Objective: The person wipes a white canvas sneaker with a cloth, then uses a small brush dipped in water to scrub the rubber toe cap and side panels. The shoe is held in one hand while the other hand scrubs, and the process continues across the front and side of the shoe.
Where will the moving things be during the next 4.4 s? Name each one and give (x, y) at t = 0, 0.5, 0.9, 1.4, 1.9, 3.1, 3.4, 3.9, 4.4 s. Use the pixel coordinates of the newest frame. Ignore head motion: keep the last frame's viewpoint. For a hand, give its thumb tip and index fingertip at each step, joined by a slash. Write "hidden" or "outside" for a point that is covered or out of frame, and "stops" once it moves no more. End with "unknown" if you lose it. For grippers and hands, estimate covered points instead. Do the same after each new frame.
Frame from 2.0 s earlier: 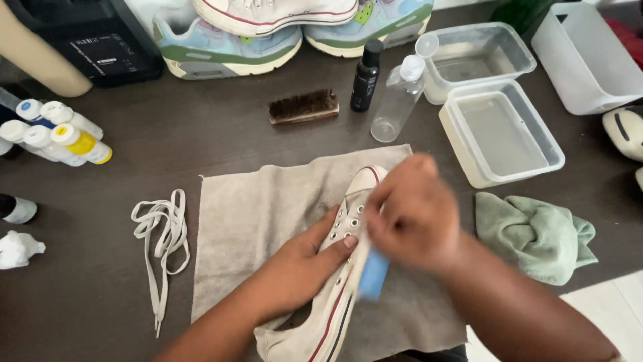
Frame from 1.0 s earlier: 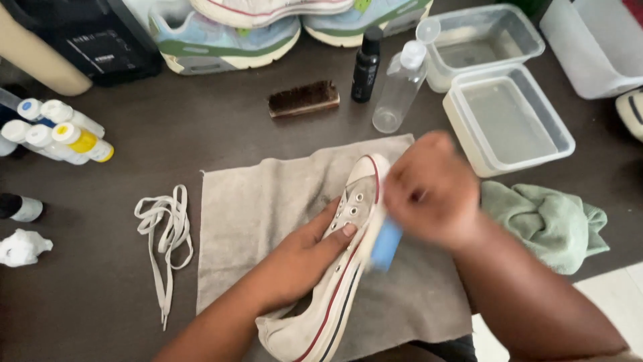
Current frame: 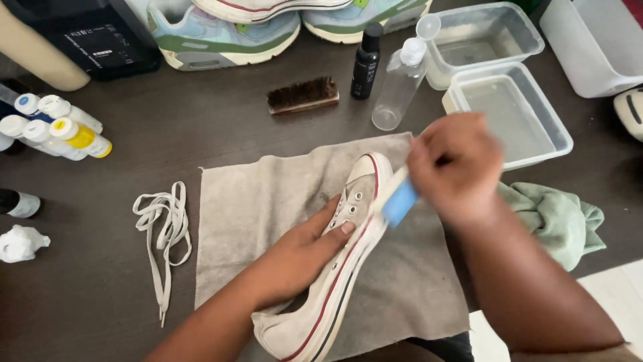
blue scrub brush with white bristles: (398, 199) (373, 252) (375, 244) (364, 284) (373, 253) (356, 307) (387, 219) (364, 268) (360, 292)
left hand: (350, 222)/(343, 190) (348, 223)/(346, 192) (350, 220)/(348, 192) (353, 220)/(360, 188) (346, 219)/(345, 193) (345, 229)/(335, 191) (346, 219)/(334, 185) (347, 221)/(337, 190) (347, 223)/(339, 190)
right hand: (413, 138)/(434, 170) (380, 180)/(397, 211) (392, 171)/(405, 201) (349, 226)/(383, 240) (387, 184)/(395, 211) (341, 245)/(370, 255) (400, 154)/(423, 183) (373, 196)/(389, 222) (348, 223)/(374, 244)

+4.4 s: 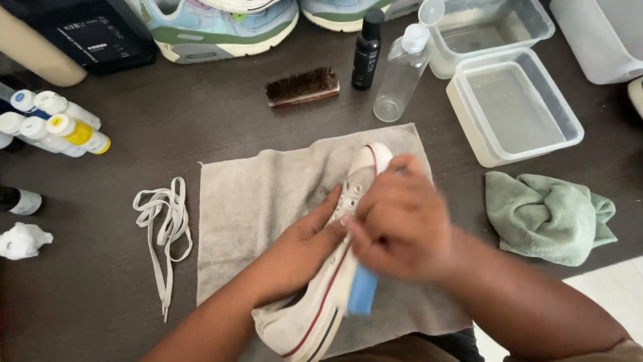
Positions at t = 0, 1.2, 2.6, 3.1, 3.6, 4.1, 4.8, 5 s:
blue scrub brush with white bristles: (360, 289) (394, 206) (361, 287) (372, 255) (393, 200) (383, 215) (391, 201) (362, 270)
right hand: (348, 218)/(374, 239) (400, 141)/(427, 171) (347, 218)/(385, 235) (371, 190)/(391, 208) (409, 136)/(432, 169) (396, 150)/(413, 178) (404, 141)/(423, 170) (361, 204)/(382, 219)

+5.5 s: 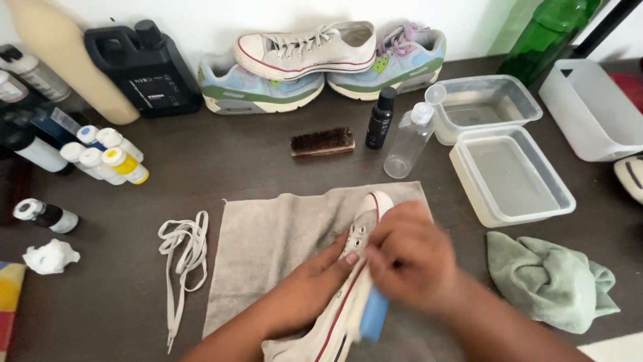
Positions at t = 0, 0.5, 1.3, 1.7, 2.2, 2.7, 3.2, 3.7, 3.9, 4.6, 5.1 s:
blue scrub brush with white bristles: (372, 313) (394, 253) (402, 237) (402, 238) (402, 238) (381, 279) (369, 322) (374, 320) (400, 245) (382, 281) (395, 247)
right hand: (366, 252)/(386, 264) (406, 199)/(422, 223) (417, 183)/(430, 212) (418, 185)/(431, 215) (420, 185)/(434, 213) (389, 219)/(401, 243) (358, 258)/(384, 274) (360, 259)/(383, 271) (415, 188)/(434, 216) (386, 220)/(399, 244) (406, 191)/(428, 219)

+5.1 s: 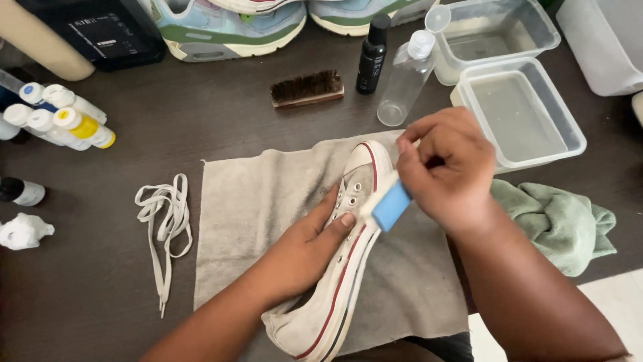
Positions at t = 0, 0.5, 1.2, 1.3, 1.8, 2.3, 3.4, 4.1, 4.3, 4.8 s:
blue scrub brush with white bristles: (389, 203) (376, 225) (383, 224) (389, 200) (369, 237) (359, 288) (374, 222) (394, 184) (365, 260) (370, 264)
right hand: (402, 139)/(426, 170) (388, 157)/(410, 191) (391, 161)/(410, 187) (405, 136)/(429, 169) (377, 165)/(397, 198) (342, 224)/(371, 237) (390, 154)/(410, 188) (408, 129)/(430, 161) (358, 193)/(390, 216) (357, 202)/(387, 218)

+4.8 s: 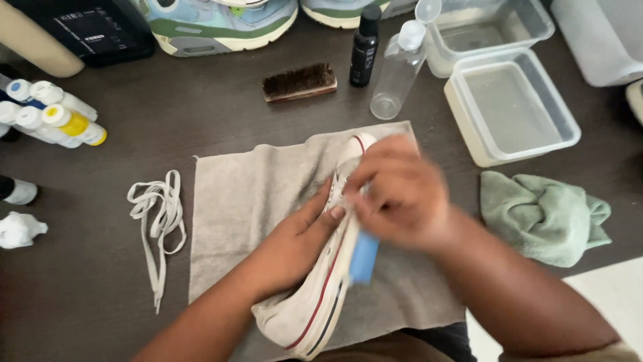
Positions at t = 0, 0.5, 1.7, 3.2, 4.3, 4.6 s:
white canvas sneaker without laces: (328, 248) (328, 245) (325, 245) (326, 244) (322, 235) (320, 233)
blue scrub brush with white bristles: (361, 256) (374, 204) (357, 220) (369, 157) (359, 203) (349, 233)
left hand: (339, 207)/(332, 180) (337, 204)/(336, 176) (335, 200)/(333, 175) (325, 198)/(328, 181) (328, 192)/(330, 172) (331, 192)/(334, 172)
right hand: (348, 194)/(378, 209) (384, 136)/(402, 170) (374, 153)/(389, 184) (398, 151)/(387, 134) (378, 215)/(377, 183) (374, 246)/(359, 217)

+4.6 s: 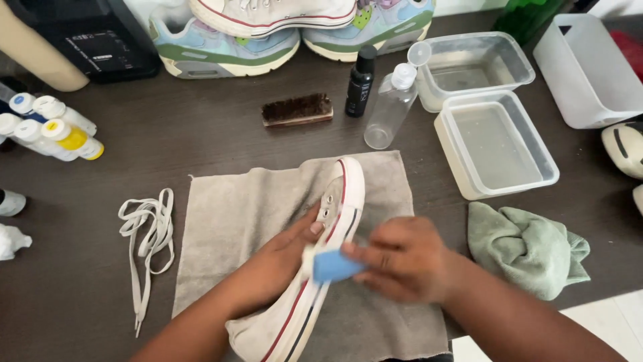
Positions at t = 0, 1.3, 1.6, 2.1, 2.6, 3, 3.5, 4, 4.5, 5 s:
blue scrub brush with white bristles: (335, 264) (344, 235) (323, 282) (360, 202) (366, 187) (362, 198) (318, 285) (335, 251) (365, 181) (359, 196)
right hand: (359, 278)/(345, 249) (362, 252)/(359, 221) (347, 294)/(333, 263) (375, 221)/(374, 191) (376, 211)/(385, 179) (371, 220)/(378, 188) (343, 298)/(328, 265) (355, 264)/(353, 251) (379, 205)/(377, 174) (374, 223)/(370, 191)

